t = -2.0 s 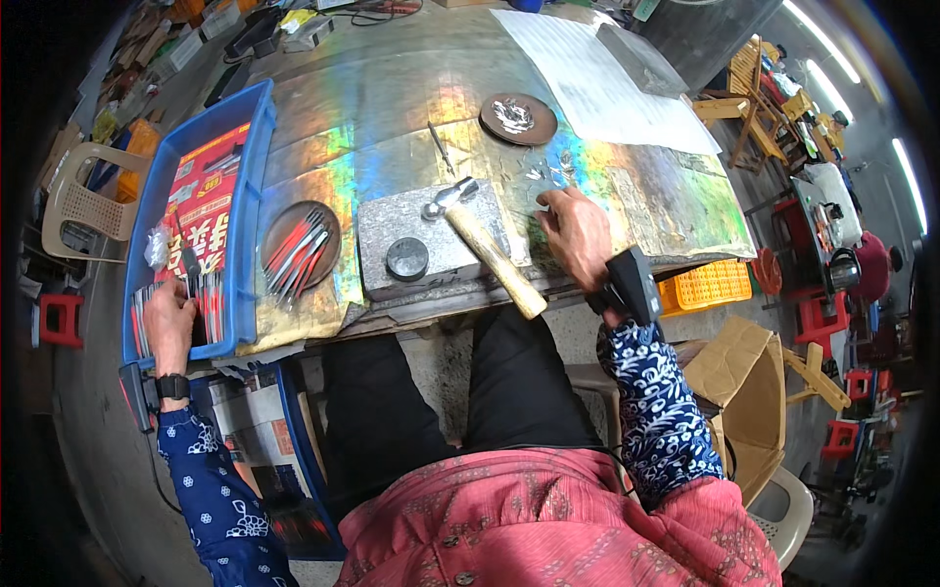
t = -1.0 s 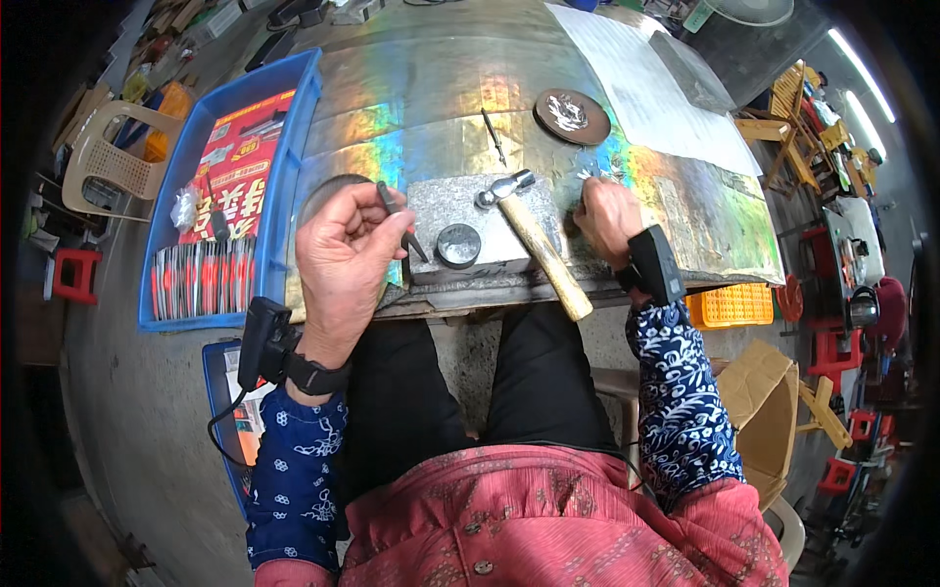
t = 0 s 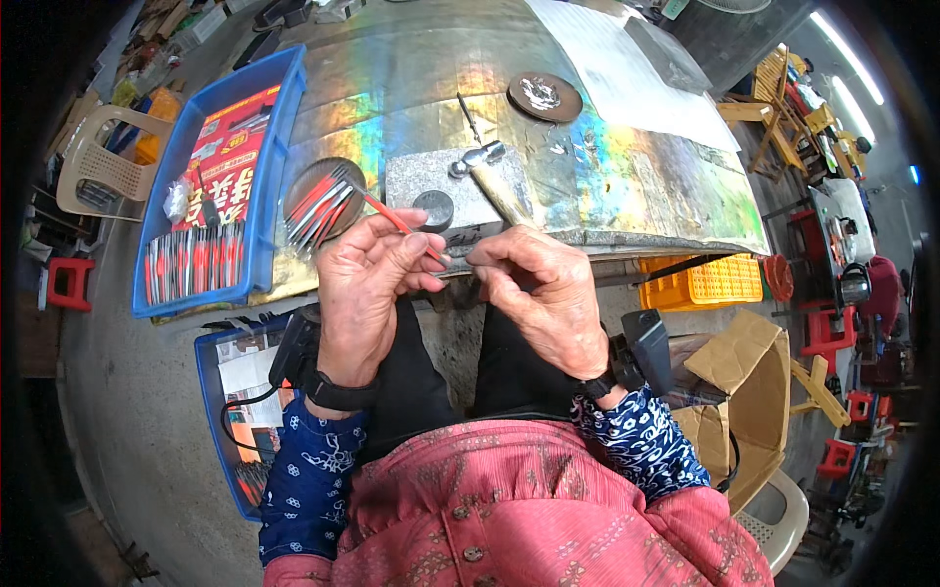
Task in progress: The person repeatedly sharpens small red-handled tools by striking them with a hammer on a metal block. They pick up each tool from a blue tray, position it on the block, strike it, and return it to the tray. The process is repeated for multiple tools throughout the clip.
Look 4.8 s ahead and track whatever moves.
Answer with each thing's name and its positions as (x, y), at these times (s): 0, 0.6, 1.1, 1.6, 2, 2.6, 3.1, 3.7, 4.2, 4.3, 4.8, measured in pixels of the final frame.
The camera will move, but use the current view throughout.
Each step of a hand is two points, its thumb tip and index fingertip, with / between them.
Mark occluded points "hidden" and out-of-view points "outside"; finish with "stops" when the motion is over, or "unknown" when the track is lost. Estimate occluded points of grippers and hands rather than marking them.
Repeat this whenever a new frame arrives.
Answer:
ball-peen hammer with wooden handle: (496, 191) (496, 191) (496, 191) (496, 191) (496, 191) (495, 190) (498, 185) (523, 154) (495, 154) (506, 141) (520, 150)
red-handled tweezers: (401, 225) (395, 236) (392, 238) (388, 237) (376, 205) (393, 172) (431, 191) (443, 191) stops
left hand: (413, 233)/(421, 214) (409, 244)/(416, 226) (409, 248)/(416, 230) (408, 248)/(416, 234) (394, 209)/(399, 198) (416, 189)/(419, 180) (441, 207)/(434, 193) stops
right hand: (490, 272)/(481, 257) (478, 285)/(476, 268) (470, 280)/(472, 267) (457, 275)/(464, 270) (481, 246)/(489, 233) (523, 248)/(531, 203) (537, 239)/(540, 197) (582, 243)/(591, 186) (572, 228)/(563, 175) (588, 227)/(577, 175) (587, 223)/(582, 178)

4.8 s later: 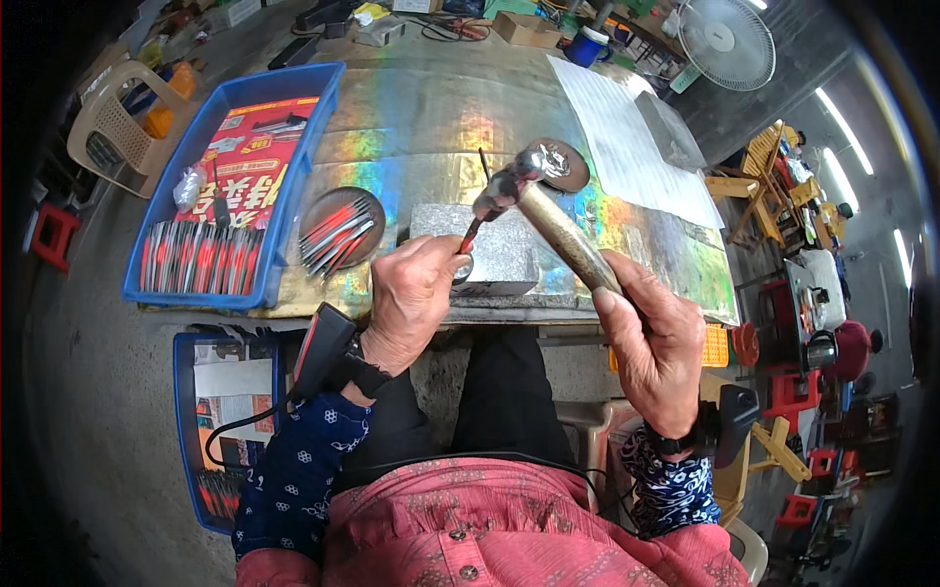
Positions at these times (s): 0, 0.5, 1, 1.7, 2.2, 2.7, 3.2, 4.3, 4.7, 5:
ball-peen hammer with wooden handle: (557, 229) (530, 253) (512, 257) (499, 257) (497, 255) (531, 262) stops
red-handled tweezers: (467, 242) (328, 226) (336, 221) hidden hidden hidden hidden hidden hidden hidden
red-handled tweezers: hidden hidden hidden hidden hidden hidden (190, 228) (409, 229) (414, 234) (409, 242)
left hand: (463, 258)/(460, 242) (344, 246)/(344, 216) (320, 257)/(323, 250) (223, 237)/(225, 220) (227, 248)/(231, 217) (218, 254)/(207, 233) (202, 228)/(198, 231) (415, 236)/(415, 231) (421, 253)/(421, 247) (430, 267)/(428, 254)
right hand: (600, 298)/(601, 259) (561, 293)/(568, 261) (535, 306)/(544, 263) (531, 301)/(545, 261) (530, 300)/(545, 262) (559, 274)/(566, 262) (566, 241)/(564, 234) (566, 265)/(567, 259) (568, 275)/(568, 265) (525, 310)/(521, 301)

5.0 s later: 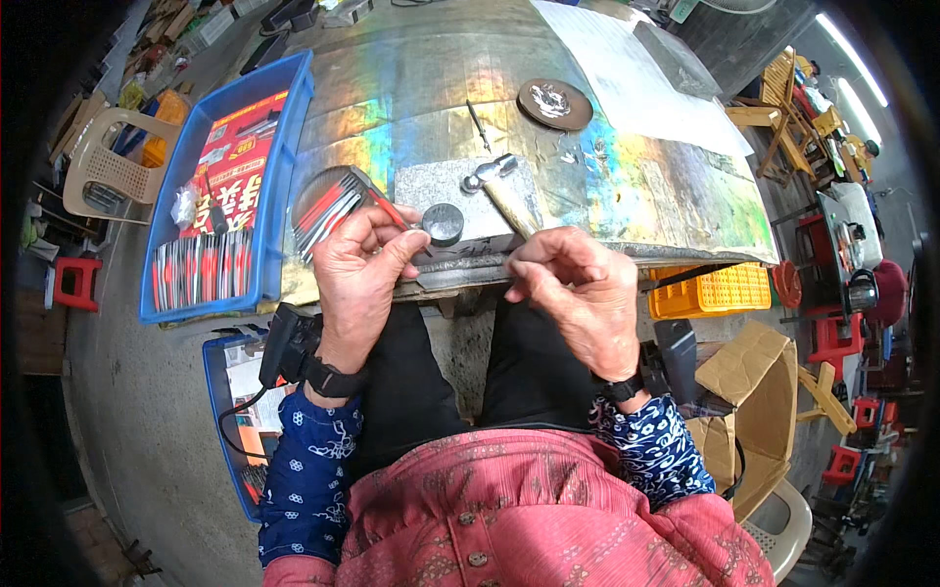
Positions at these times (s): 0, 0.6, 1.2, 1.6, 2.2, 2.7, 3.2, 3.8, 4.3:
ball-peen hammer with wooden handle: (507, 201) (507, 201) (507, 201) (507, 201) (505, 203) (507, 204) (542, 167) (698, 51) (526, 112)
red-handled tweezers: (391, 211) (397, 242) (395, 245) (384, 225) (401, 187) (422, 193) (444, 189) stops
left hand: (417, 233)/(414, 220) (413, 252)/(420, 238) (424, 258)/(425, 242) (410, 231)/(411, 219) (431, 205)/(428, 195) (436, 211)/(431, 200) (446, 203)/(439, 196) stops
right hand: (525, 265)/(520, 255) (473, 284)/(472, 276) (469, 284)/(474, 281) (492, 270)/(504, 261) (538, 264)/(544, 222) (538, 265)/(544, 218) (583, 244)/(591, 202) (704, 252)/(714, 167) (631, 222)/(625, 157)

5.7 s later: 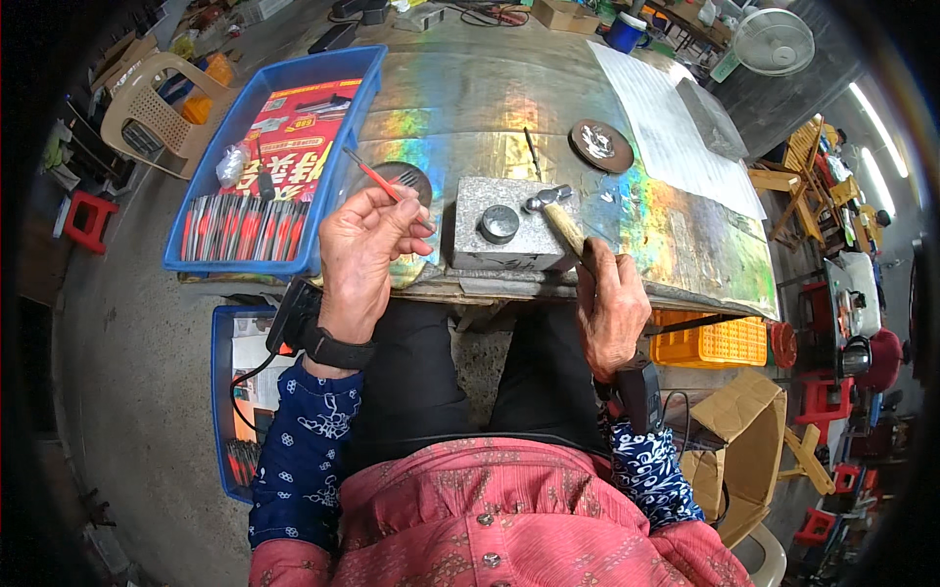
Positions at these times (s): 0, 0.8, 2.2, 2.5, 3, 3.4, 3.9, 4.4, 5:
red-handled tweezers: hidden hidden hidden hidden (301, 179) (433, 183) (467, 202) (455, 201) (462, 232)
left hand: (408, 199)/(412, 193) (364, 218)/(365, 215) (281, 228)/(286, 193) (278, 231)/(273, 225) (299, 169)/(299, 163) (435, 182)/(436, 170) (476, 218)/(472, 208) (470, 219)/(469, 208) (474, 242)/(482, 232)
right hand: (586, 272)/(594, 239) (582, 253)/(590, 240) (598, 247)/(604, 238) (613, 223)/(619, 216) (601, 207)/(605, 209) (604, 203)/(606, 200) (614, 218)/(622, 211) (598, 244)/(597, 235) (526, 292)/(527, 267)

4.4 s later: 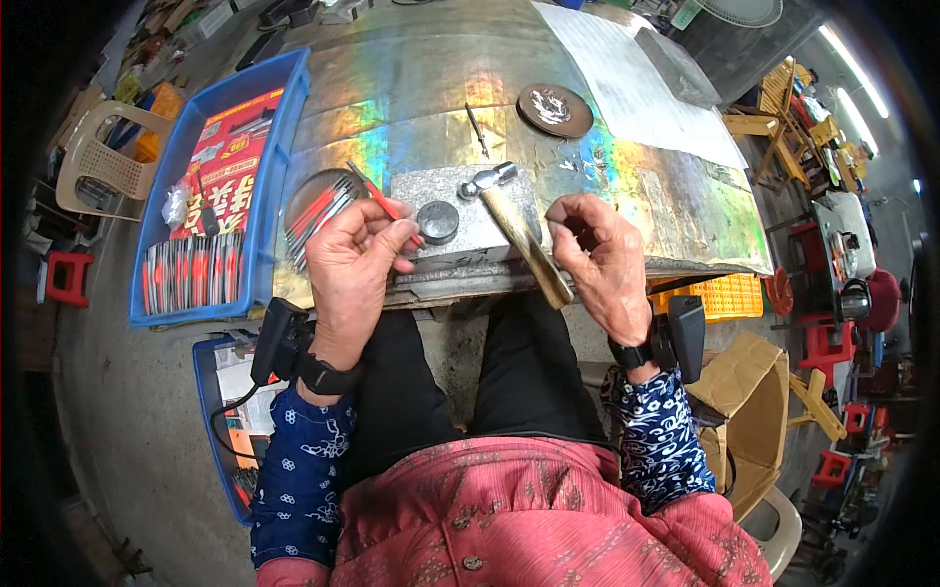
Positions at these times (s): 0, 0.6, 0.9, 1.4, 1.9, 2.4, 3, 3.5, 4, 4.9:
ball-peen hammer with wooden handle: (514, 229) (514, 229) (514, 229) (514, 229) (514, 229) (503, 214) (506, 212) (548, 180) (523, 169) (480, 245)
red-handled tweezers: (386, 205) (393, 244) (395, 249) (393, 256) (390, 241) (390, 183) (405, 182) (437, 196) (447, 195) (450, 187)
left hand: (406, 223)/(404, 210) (406, 254)/(416, 238) (410, 261)/(418, 242) (409, 266)/(417, 247) (409, 250)/(414, 237) (415, 200)/(415, 190) (427, 201)/(426, 192) (442, 209)/(437, 200) (443, 211)/(440, 197) (446, 217)/(440, 198)
right hand: (556, 226)/(555, 216) (476, 298)/(473, 270) (476, 300)/(477, 278) (469, 300)/(477, 288) (459, 284)/(469, 274) (526, 263)/(534, 234) (531, 277)/(537, 227) (583, 245)/(591, 208) (597, 265)/(602, 206) (556, 267)/(543, 217)

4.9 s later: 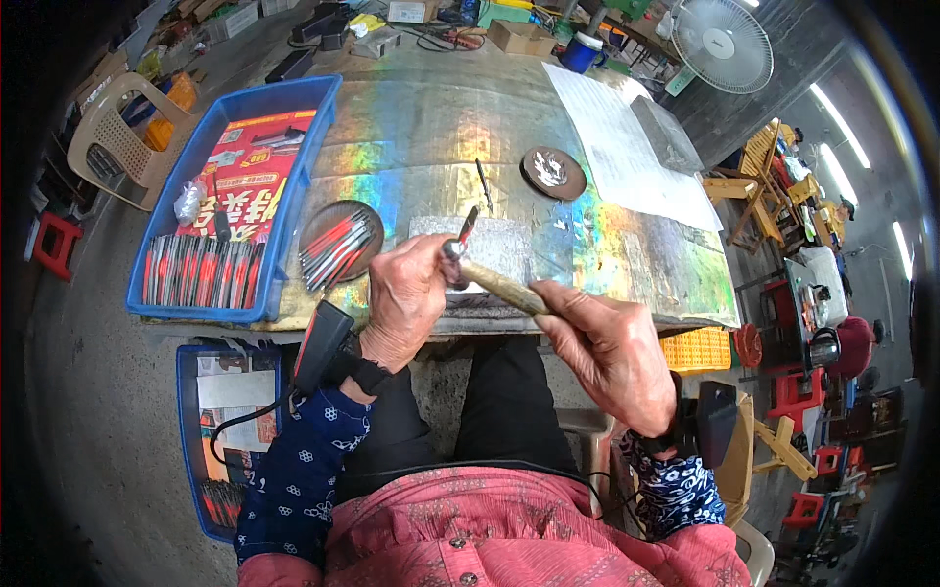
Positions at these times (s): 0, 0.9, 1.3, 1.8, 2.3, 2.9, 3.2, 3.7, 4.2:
ball-peen hammer with wooden handle: (502, 286) (540, 232) (547, 247) (513, 259) (504, 260) stops
red-handled tweezers: (464, 235) (461, 243) (442, 228) (343, 229) (326, 229) (335, 232) hidden hidden hidden
bunch of red-handled tweezers: (336, 249) (336, 249) (336, 249) (336, 249) (336, 249) (336, 249) (348, 235) (352, 230) (353, 219)
left hand: (457, 260)/(454, 243) (453, 252)/(454, 239) (445, 250)/(447, 241) (359, 241)/(364, 231) (330, 254)/(327, 236) (321, 265)/(320, 257) (343, 262)/(334, 237) (340, 245)/(335, 234) (348, 235)/(335, 221)
right hand: (557, 310)/(549, 269) (580, 281)/(580, 235) (582, 300)/(584, 271) (544, 304)/(545, 268) (521, 297)/(532, 263) (514, 299)/(528, 260) stops

